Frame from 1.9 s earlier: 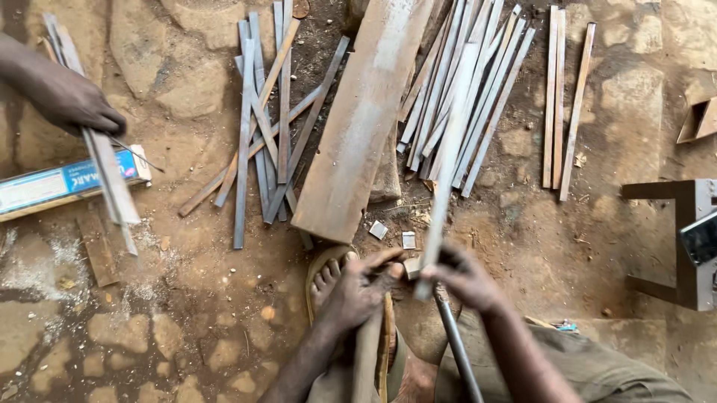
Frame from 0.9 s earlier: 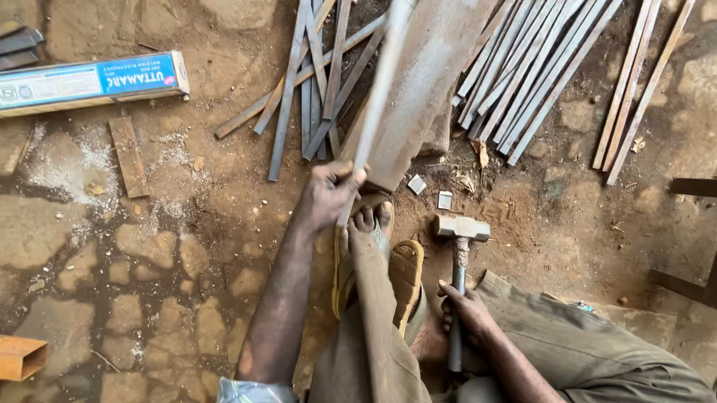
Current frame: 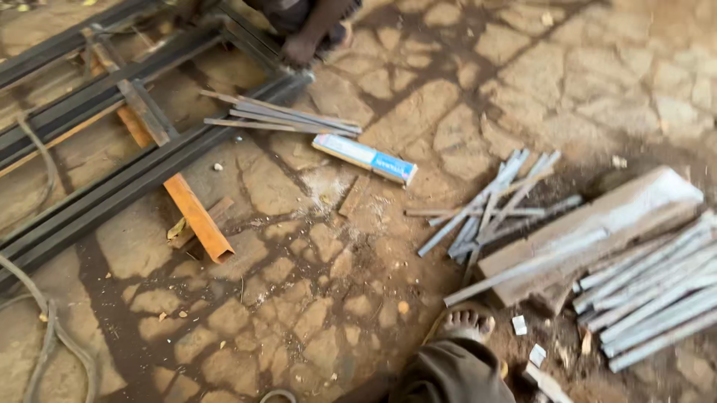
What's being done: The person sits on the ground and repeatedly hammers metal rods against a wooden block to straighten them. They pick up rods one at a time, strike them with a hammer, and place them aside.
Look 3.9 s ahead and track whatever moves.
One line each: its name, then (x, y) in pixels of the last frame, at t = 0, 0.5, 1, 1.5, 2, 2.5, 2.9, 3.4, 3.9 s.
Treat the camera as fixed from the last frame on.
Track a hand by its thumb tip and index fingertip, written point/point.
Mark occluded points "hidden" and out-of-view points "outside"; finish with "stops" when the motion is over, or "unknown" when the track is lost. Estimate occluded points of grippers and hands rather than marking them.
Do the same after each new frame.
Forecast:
flat grey metal rod: (527, 266) (520, 306) (503, 292) (503, 292) (481, 235) (458, 237) (457, 233) (455, 238) (462, 239)
hammer with metal handle: (547, 390) outside outside outside (502, 384) (581, 219) (530, 234) (526, 247) (547, 232)
left hand: (412, 353)/(410, 356) (483, 355)/(487, 351) outside (383, 300)/(377, 307) (410, 298)/(407, 306) (392, 314)/(383, 325) (393, 311)/(377, 325) (395, 317)/(385, 327) (386, 318)/(387, 316)
right hand: (507, 354)/(516, 341) (531, 377)/(535, 371) outside outside outside (530, 263)/(525, 274) (517, 278)/(515, 288) (510, 287)/(505, 295) (521, 273)/(519, 280)

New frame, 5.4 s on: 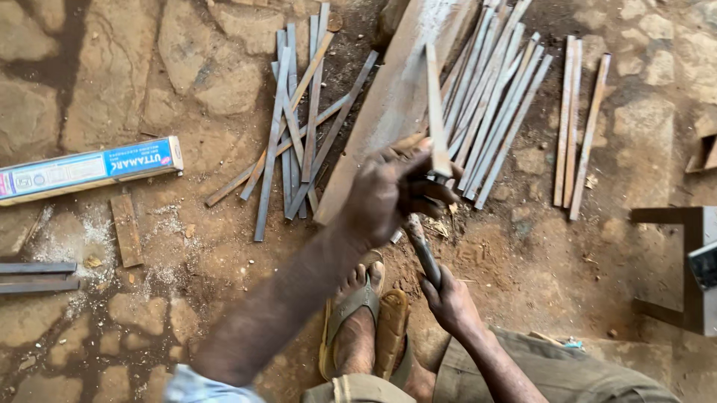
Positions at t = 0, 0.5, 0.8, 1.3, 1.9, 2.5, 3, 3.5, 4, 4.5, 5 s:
flat grey metal rod: (437, 114) (431, 106) (416, 104) (390, 106) (399, 83) (368, 108) (324, 133) (324, 133) (380, 116) (429, 89) (390, 120)
hammer with metal handle: (417, 237) (431, 260) (432, 266) (432, 227) (437, 88) (422, 121) (439, 169) (472, 174) (429, 171) (427, 154) (441, 172)
left hand: (418, 151)/(444, 144) (426, 151)/(443, 157) (416, 148)/(460, 148) (391, 174)/(386, 186) (378, 144)/(373, 154) (357, 188)/(352, 187) (300, 253)/(287, 259) (348, 269)/(327, 263) (345, 222)/(347, 231) (427, 155)/(457, 162) (353, 222)/(354, 220)
right hand: (423, 279)/(432, 276) (422, 274)/(430, 271) (422, 272)/(428, 265) (429, 278)/(438, 287) (431, 149)/(433, 157) (431, 178)/(431, 195) (438, 218)/(440, 221) (449, 226)/(446, 233) (429, 217)/(433, 223) (433, 222)/(421, 219) (440, 223)/(441, 235)

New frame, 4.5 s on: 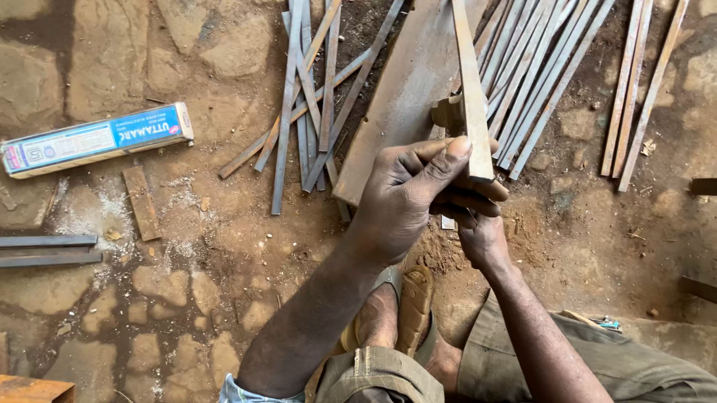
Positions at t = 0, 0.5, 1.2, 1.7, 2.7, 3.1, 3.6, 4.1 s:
flat grey metal rod: (472, 81) (412, 107) (370, 120) (360, 193) (360, 162) (446, 108) (433, 111) (391, 114)
hammer with metal handle: (453, 125) (468, 147) (460, 48) (440, 125) (438, 174) (445, 201) (439, 143) (442, 140)
left hand: (458, 148)/(495, 152) (369, 209)/(370, 205) (348, 239)/(342, 229) (335, 294)/(330, 277) (341, 264)/(346, 252) (436, 153)/(467, 175) (440, 164)/(474, 151) (434, 168)/(464, 159)
right hand: (458, 204)/(444, 200) (466, 205)/(467, 218) (454, 123)/(454, 136) (445, 181)/(448, 192) (441, 221)/(448, 230) (448, 221)/(445, 205) (439, 225)/(441, 223) (441, 224)/(443, 216)

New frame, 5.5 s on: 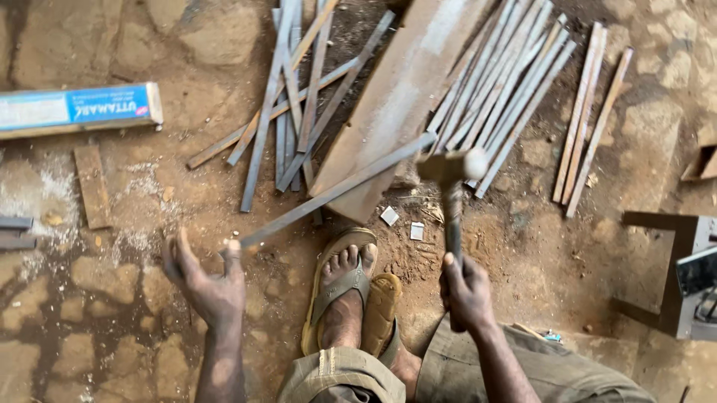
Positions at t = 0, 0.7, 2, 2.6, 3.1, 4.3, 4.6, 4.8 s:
flat grey metal rod: (338, 189) (298, 168) (488, 132) (441, 111) (400, 117) (379, 127) (387, 141) (379, 152)
hammer with metal handle: (451, 207) (432, 288) (434, 286) (437, 279) (485, 135) (429, 126) (422, 136) (436, 155)
left hand: (247, 247)/(236, 240) (280, 151)/(290, 155) (451, 195)/(467, 227) (409, 183)/(418, 187) (344, 208)/(335, 238) (335, 214)/(334, 242) (335, 223)/(333, 252) (326, 245)/(325, 271)
right hand: (448, 259)/(444, 276) (436, 333)/(442, 337) (437, 331)/(442, 330) (437, 324)/(440, 340) (466, 205)/(461, 216) (437, 190)/(439, 201) (437, 197)/(437, 202) (438, 202)/(439, 207)

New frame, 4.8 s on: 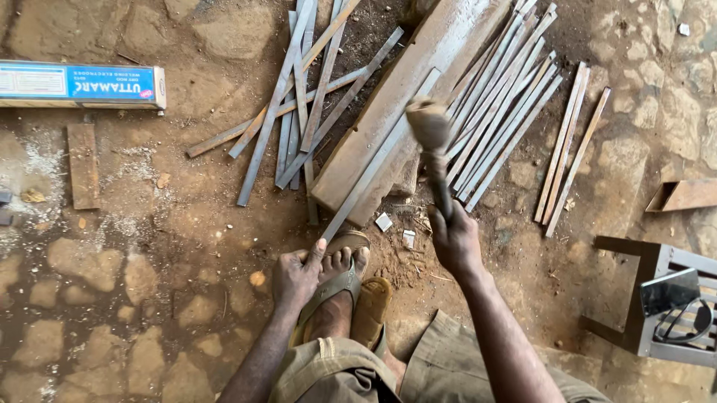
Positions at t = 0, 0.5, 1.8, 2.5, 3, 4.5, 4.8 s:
flat grey metal rod: (379, 157) (357, 195) (331, 229) (365, 182) (498, 123) (394, 130) (400, 121)
hammer with metal handle: (435, 162) (422, 158) (429, 168) (425, 208) (430, 240) (446, 111) (475, 94)
left hand: (322, 244)/(318, 271) (297, 293)/(294, 318) (278, 331)/(283, 335) (303, 283)/(309, 274) (478, 168)/(479, 207) (345, 212)/(335, 235) (343, 212)/(334, 235)
right hand: (434, 207)/(434, 212) (429, 208)/(429, 219) (424, 215)/(420, 228) (429, 254)/(427, 254) (425, 256)/(425, 260) (445, 163)/(441, 173) (459, 159)/(452, 170)

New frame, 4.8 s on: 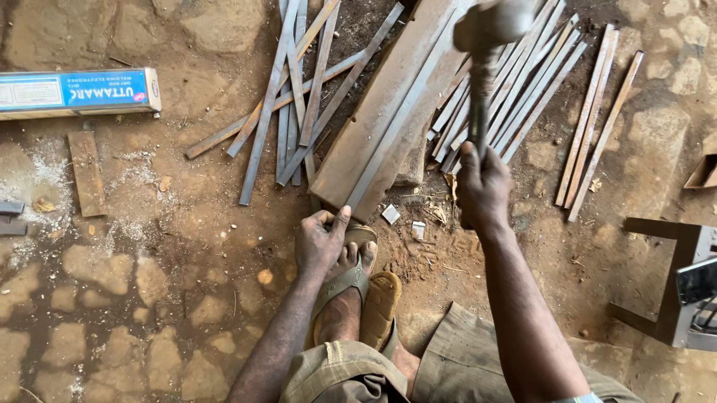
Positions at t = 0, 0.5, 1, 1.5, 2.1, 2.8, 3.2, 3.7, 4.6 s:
flat grey metal rod: (401, 110) (372, 160) (354, 202) (354, 197) (491, 111) (463, 103) (430, 102) (380, 109) (344, 183)
hammer with metal handle: (482, 76) (505, 111) (436, 157) (427, 187) (436, 228) (422, 155) (434, 191) (450, 82) (400, 130)
left hand: (345, 209)/(337, 233) (316, 265)/(309, 290) (299, 303)/(289, 332) (298, 300)/(302, 301) (464, 176)/(487, 182) (446, 161)/(475, 151) (390, 195)/(402, 180) (329, 205)/(326, 234) (301, 273)/(299, 300)
right hand: (465, 148)/(458, 159) (477, 193)/(470, 208) (434, 210)/(430, 217) (428, 241)/(429, 253) (427, 247)/(429, 237) (417, 247)/(418, 231) (428, 240)/(429, 228) (441, 155)/(458, 123) (416, 192)/(417, 200)

